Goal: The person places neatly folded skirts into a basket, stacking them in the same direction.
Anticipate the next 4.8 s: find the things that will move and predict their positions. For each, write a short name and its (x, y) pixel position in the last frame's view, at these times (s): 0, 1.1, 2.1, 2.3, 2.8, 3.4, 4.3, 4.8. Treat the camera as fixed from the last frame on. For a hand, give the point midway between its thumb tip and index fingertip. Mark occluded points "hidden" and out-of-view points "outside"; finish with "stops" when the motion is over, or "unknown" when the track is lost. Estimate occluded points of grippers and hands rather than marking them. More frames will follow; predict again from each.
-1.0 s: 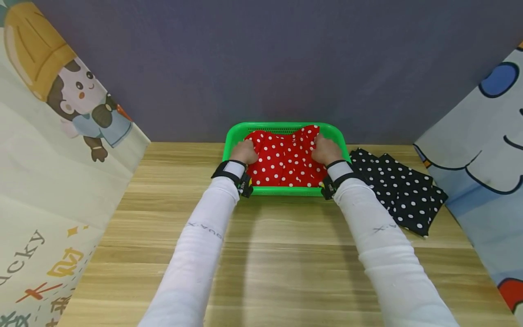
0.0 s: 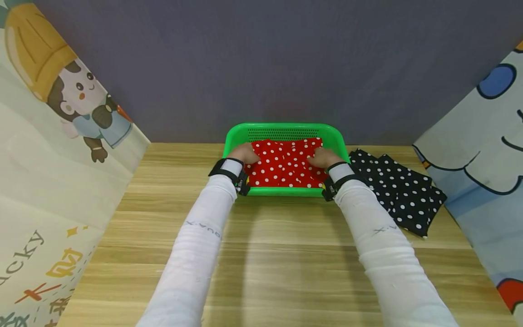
black polka-dot folded skirt: (396, 190) (396, 190) (396, 190) (396, 190) (396, 190) (396, 190) (395, 205) (395, 220)
left hand: (257, 159) (253, 159) (245, 199) (246, 206) (250, 221) (256, 227) (262, 229) (267, 231)
right hand: (315, 156) (317, 156) (339, 201) (344, 204) (369, 193) (380, 182) (381, 203) (383, 222)

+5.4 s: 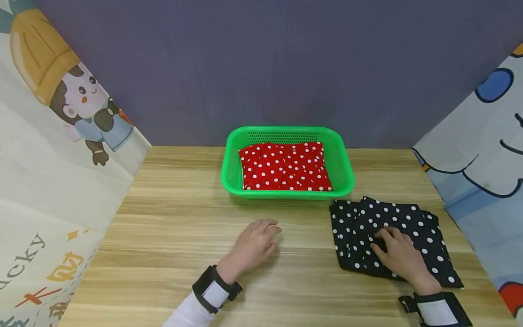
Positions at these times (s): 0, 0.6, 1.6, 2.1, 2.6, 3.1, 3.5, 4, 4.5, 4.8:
black polka-dot folded skirt: (391, 241) (364, 245) (311, 246) (292, 247) (283, 245) stops
left hand: (280, 239) (296, 247) (287, 259) (269, 258) (260, 256) (258, 253) (243, 236) stops
right hand: (380, 244) (355, 254) (305, 258) (328, 239) (323, 241) (319, 240) (329, 233) stops

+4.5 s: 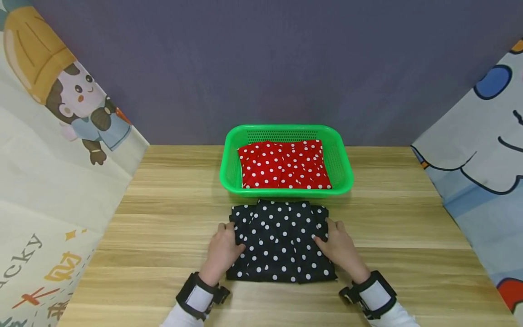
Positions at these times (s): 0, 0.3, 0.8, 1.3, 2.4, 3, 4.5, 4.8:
black polka-dot folded skirt: (281, 242) (281, 241) (282, 241) (284, 242) (287, 220) (287, 192) (286, 159) (285, 152)
left hand: (239, 237) (240, 237) (242, 237) (244, 238) (243, 220) (245, 190) (248, 152) (248, 146)
right hand: (325, 230) (325, 230) (324, 232) (329, 233) (337, 212) (334, 182) (329, 142) (327, 136)

